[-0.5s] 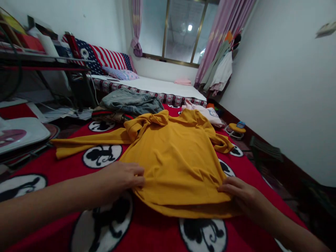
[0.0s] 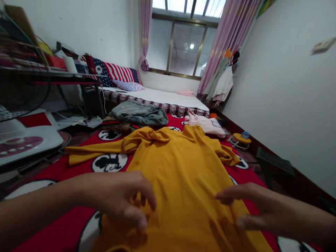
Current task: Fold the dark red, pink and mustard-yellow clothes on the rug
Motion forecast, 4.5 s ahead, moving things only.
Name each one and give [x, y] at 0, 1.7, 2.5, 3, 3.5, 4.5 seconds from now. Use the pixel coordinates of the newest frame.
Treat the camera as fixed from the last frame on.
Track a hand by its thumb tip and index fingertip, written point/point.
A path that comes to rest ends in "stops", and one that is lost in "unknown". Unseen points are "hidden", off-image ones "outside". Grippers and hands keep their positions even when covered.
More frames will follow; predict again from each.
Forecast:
mustard-yellow long-sleeved top: [178, 178] [172, 182] [173, 186] [185, 168] [187, 168] [184, 165]
left hand: [143, 228]/[155, 210] [165, 82]/[168, 78] [128, 193]/[118, 192] [207, 215]/[203, 216] [174, 152]/[170, 143] [172, 153]/[170, 144]
right hand: [236, 220]/[222, 201] [175, 163]/[170, 160] [178, 140]/[176, 141] [200, 142]/[200, 138] [195, 144]/[192, 140] [171, 140]/[171, 140]

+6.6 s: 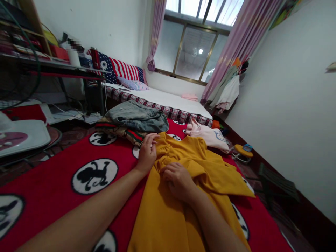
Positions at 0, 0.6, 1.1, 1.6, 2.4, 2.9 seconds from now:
left hand: [154, 146]/[161, 138] [157, 142]/[161, 141] [177, 132]/[179, 127] [175, 165]/[173, 150] [178, 167]/[173, 153] [169, 160]/[169, 151]
right hand: [172, 179]/[164, 182] [188, 171]/[185, 157] [222, 163]/[221, 162] [197, 170]/[194, 170] [189, 148]/[188, 147] [173, 145]/[170, 144]

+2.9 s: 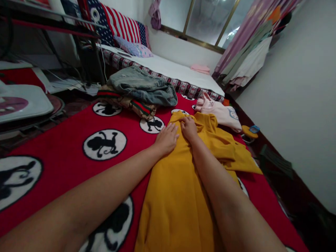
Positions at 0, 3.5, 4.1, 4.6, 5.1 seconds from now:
mustard-yellow long-sleeved top: [186, 165] [187, 161] [188, 157] [186, 158] [183, 156]
left hand: [178, 135]/[178, 126] [172, 120]/[172, 117] [171, 121]/[168, 117] [176, 136]/[181, 127] [182, 140]/[190, 134]
right hand: [182, 121]/[179, 119] [265, 94]/[263, 96] [143, 221]/[129, 207] [193, 120]/[193, 120] [193, 111]/[194, 111]

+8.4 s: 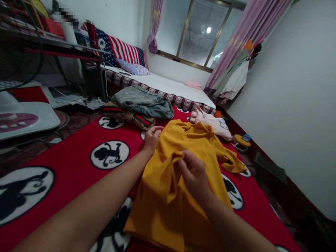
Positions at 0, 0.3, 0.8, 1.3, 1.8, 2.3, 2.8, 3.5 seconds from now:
mustard-yellow long-sleeved top: [180, 168] [180, 166] [181, 169] [187, 171] [184, 172] [187, 165] [192, 160] [184, 163]
left hand: [160, 131]/[163, 130] [163, 127]/[168, 133] [156, 127]/[158, 141] [167, 160]/[157, 160] [172, 148]/[171, 148] [189, 126]/[187, 125] unknown
right hand: [175, 161]/[170, 162] [184, 145]/[180, 147] [177, 159]/[181, 168] [187, 172]/[183, 168] [180, 170]/[180, 167] [162, 177]/[162, 172] [164, 176]/[163, 170] [164, 177]/[161, 168]

